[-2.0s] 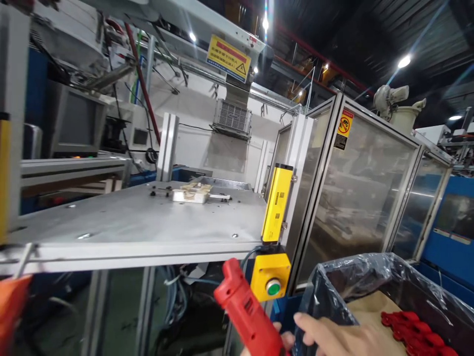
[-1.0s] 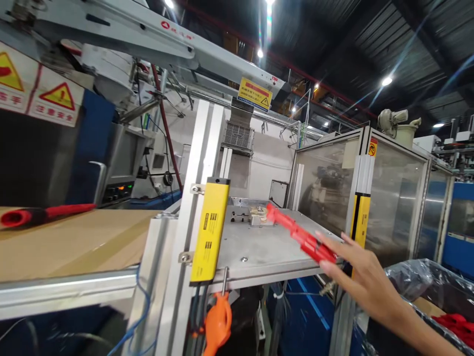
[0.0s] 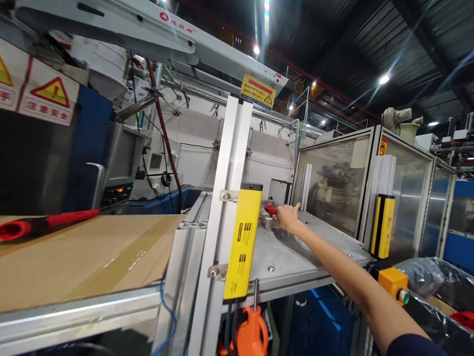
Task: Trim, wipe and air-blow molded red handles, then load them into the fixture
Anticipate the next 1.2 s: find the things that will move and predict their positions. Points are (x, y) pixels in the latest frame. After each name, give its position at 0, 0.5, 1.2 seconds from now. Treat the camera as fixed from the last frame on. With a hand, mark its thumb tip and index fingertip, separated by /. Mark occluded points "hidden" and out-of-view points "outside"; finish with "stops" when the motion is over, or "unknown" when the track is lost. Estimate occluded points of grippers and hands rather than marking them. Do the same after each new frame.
left hand: (281, 347)/(287, 307) (270, 340)/(273, 303) (264, 327)/(274, 315)

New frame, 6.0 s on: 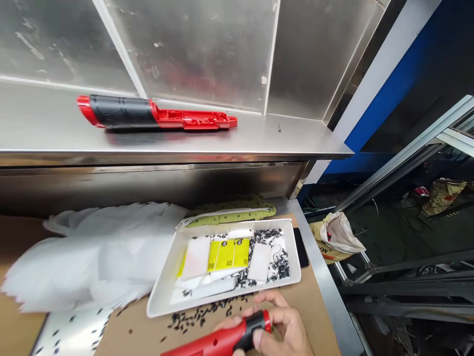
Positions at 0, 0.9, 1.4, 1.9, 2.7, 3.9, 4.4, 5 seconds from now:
red handle with black grip: (218, 341) (204, 340) (194, 339) (226, 330) (227, 326) hidden (181, 277) (161, 302)
small metal clippers: hidden (263, 334) (263, 334) (263, 334) (263, 334) hidden hidden (270, 354)
right hand: (254, 336)/(248, 333) (256, 268)/(257, 281) (251, 346)/(232, 316) outside/(252, 354) outside/(246, 342) (261, 334)/(248, 332) (266, 335)/(260, 332) (271, 351)/(269, 330)

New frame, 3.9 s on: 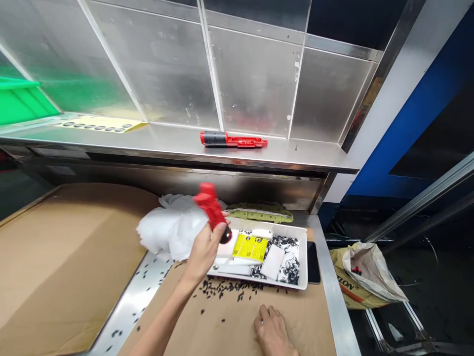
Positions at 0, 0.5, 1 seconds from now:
red handle with black grip: hidden (217, 235) (207, 238)
right hand: (264, 332)/(253, 324) (268, 333)/(263, 327) (265, 326)/(268, 316)

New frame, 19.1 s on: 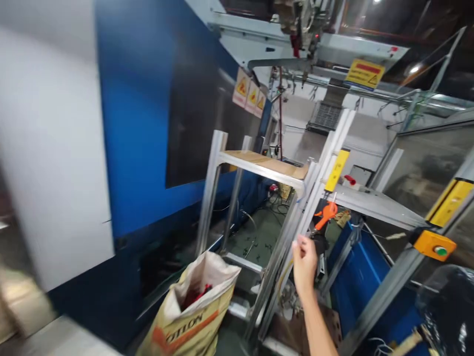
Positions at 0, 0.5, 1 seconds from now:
orange air blow gun: (326, 214) (329, 211) (388, 232)
right hand: (294, 244)/(296, 238) (324, 211)/(327, 213) (381, 237)/(369, 225)

